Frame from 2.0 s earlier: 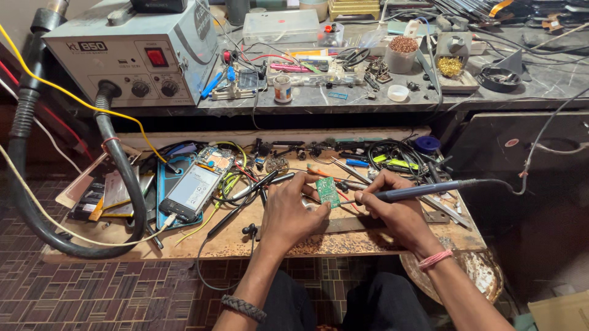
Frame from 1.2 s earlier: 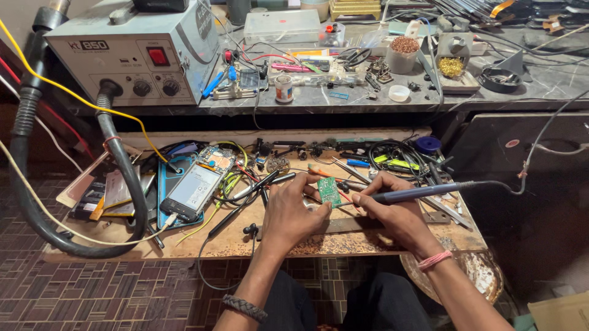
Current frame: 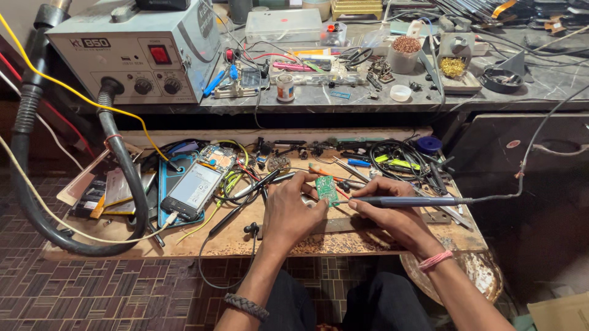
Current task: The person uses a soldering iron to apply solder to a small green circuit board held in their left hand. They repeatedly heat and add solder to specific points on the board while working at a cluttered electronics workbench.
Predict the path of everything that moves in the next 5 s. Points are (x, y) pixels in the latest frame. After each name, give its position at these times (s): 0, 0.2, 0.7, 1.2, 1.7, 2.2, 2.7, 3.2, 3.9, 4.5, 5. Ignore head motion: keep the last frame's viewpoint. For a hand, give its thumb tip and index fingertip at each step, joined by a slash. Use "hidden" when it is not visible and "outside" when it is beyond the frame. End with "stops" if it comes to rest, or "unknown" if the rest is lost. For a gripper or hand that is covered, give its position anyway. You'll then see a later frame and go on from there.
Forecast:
blue soldering iron: (403, 201) (402, 201) (403, 202) (404, 201) (406, 200) (404, 201) (403, 202) (416, 195) (411, 193) (535, 104) (538, 47)
left hand: (324, 201)/(315, 179) (325, 201)/(315, 178) (324, 200)/(315, 179) (325, 201)/(315, 178) (324, 201)/(314, 178) (324, 201)/(314, 178) (326, 202)/(315, 177) (324, 203)/(313, 185) (326, 202)/(314, 185) (327, 200)/(315, 190) (326, 202)/(312, 193)
right hand: (352, 204)/(356, 200) (351, 204)/(356, 200) (353, 203)/(358, 201) (354, 204)/(358, 201) (355, 201)/(361, 201) (355, 202)/(360, 203) (352, 201)/(356, 201) (365, 190)/(368, 191) (375, 188)/(373, 185) (491, 84)/(490, 75) (504, 57)/(506, 60)

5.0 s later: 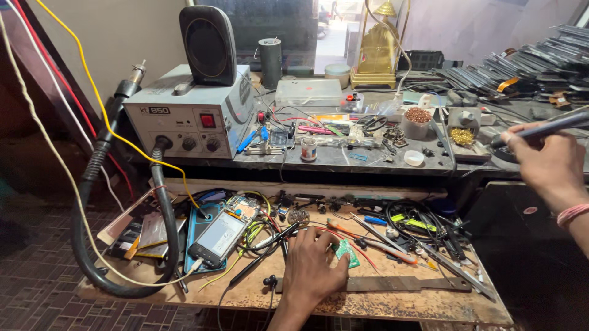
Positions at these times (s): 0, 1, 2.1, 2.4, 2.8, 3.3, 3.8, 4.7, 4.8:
blue soldering iron: (543, 129) (502, 104) (486, 104) (488, 107) (493, 107) (494, 106) (495, 107) (498, 112) (498, 112)
right hand: (512, 135)/(515, 137) (491, 96)/(491, 99) (485, 93)/(479, 100) (489, 94)/(484, 97) (493, 93)/(488, 96) (491, 97)/(487, 95) (475, 113)/(475, 116) (472, 259)/(479, 255) (458, 256)/(465, 250)

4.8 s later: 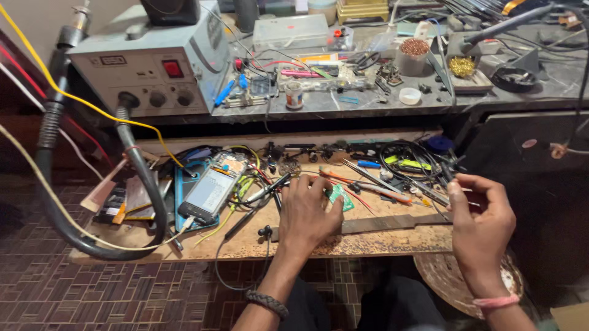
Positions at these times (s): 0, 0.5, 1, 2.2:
orange-handled screwdriver: (365, 187) (365, 187) (363, 176) (378, 193)
left hand: (341, 199)/(325, 188) (329, 187)/(324, 184) (338, 200)/(323, 188) (334, 211)/(327, 175)
right hand: (454, 185)/(460, 179) (381, 187)/(385, 181) (381, 179)/(383, 179) (397, 180)/(403, 191)

